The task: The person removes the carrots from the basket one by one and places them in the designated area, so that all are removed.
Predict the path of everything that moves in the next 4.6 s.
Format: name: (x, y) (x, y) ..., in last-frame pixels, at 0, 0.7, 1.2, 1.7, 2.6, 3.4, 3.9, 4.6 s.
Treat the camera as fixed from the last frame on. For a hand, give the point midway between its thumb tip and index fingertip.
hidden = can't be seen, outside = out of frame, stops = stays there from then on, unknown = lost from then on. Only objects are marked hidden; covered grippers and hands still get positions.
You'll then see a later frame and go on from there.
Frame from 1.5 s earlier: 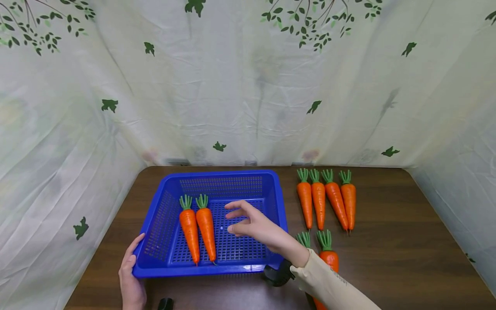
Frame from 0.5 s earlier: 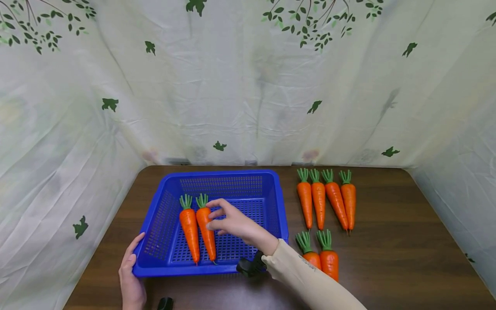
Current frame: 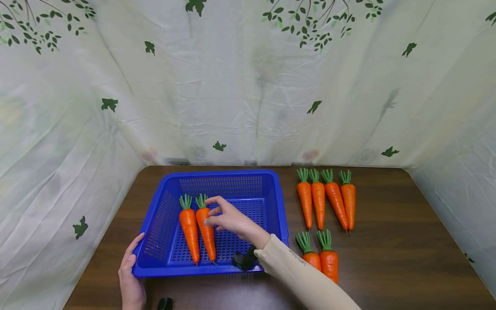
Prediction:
orange carrot with green top: (206, 228) (206, 228) (206, 228) (206, 228) (207, 229) (210, 222) (210, 211) (245, 196)
right hand: (197, 212) (200, 210) (198, 210) (197, 212) (194, 218) (196, 210) (198, 195) (234, 175)

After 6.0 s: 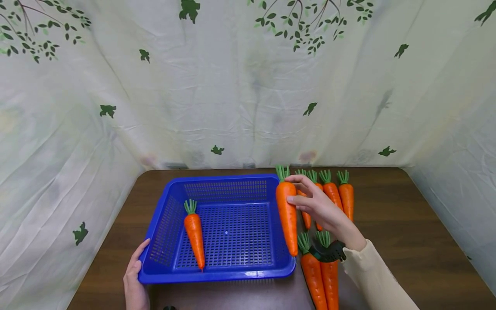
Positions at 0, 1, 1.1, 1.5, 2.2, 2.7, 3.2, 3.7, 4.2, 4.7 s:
orange carrot with green top: (288, 210) (325, 228) (327, 229) (336, 234) (348, 246) (354, 259) (354, 270) (353, 274) stops
right hand: (280, 188) (318, 205) (320, 207) (329, 211) (342, 223) (347, 235) (345, 247) (342, 253) (340, 256) (341, 259)

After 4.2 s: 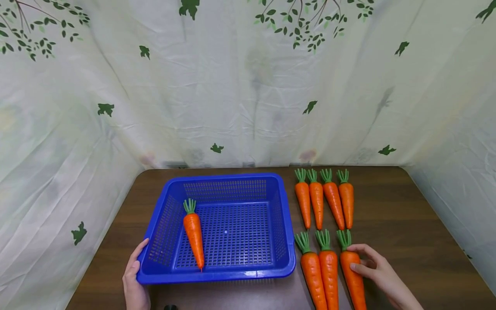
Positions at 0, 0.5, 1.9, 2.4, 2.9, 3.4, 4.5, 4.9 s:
right hand: (341, 255) (341, 259) (341, 255) (344, 251) (346, 241) (335, 232) (289, 216) (270, 213)

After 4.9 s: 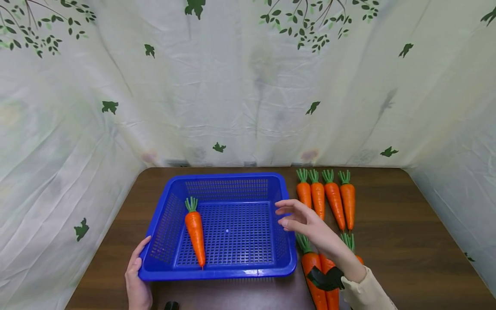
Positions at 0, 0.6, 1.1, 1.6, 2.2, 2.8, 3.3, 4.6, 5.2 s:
right hand: (272, 212) (241, 211) (222, 209) (210, 204) (201, 201) (195, 201) (191, 207) (185, 219) (184, 223)

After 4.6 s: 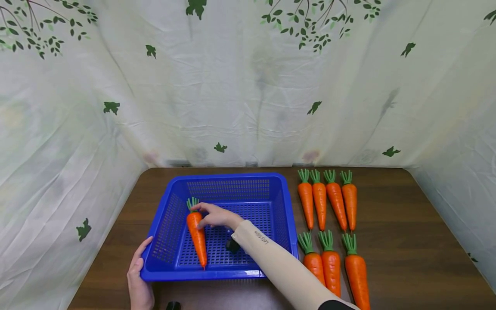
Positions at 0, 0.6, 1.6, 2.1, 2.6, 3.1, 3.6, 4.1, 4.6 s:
orange carrot with green top: (197, 233) (198, 234) (200, 223) (200, 212) (212, 206) (226, 202) (235, 203) (246, 205) (257, 206)
right hand: (187, 219) (185, 223) (187, 211) (188, 198) (199, 191) (213, 186) (222, 187) (232, 188) (244, 189)

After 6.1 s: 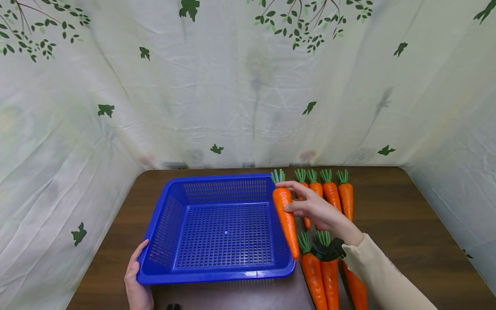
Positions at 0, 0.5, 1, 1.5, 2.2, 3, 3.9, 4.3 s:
orange carrot with green top: (286, 214) (305, 219) (324, 225) (343, 232) (358, 236) (375, 255) (374, 271) (374, 273)
right hand: (273, 196) (294, 201) (312, 205) (332, 210) (348, 214) (365, 231) (362, 251) (359, 255)

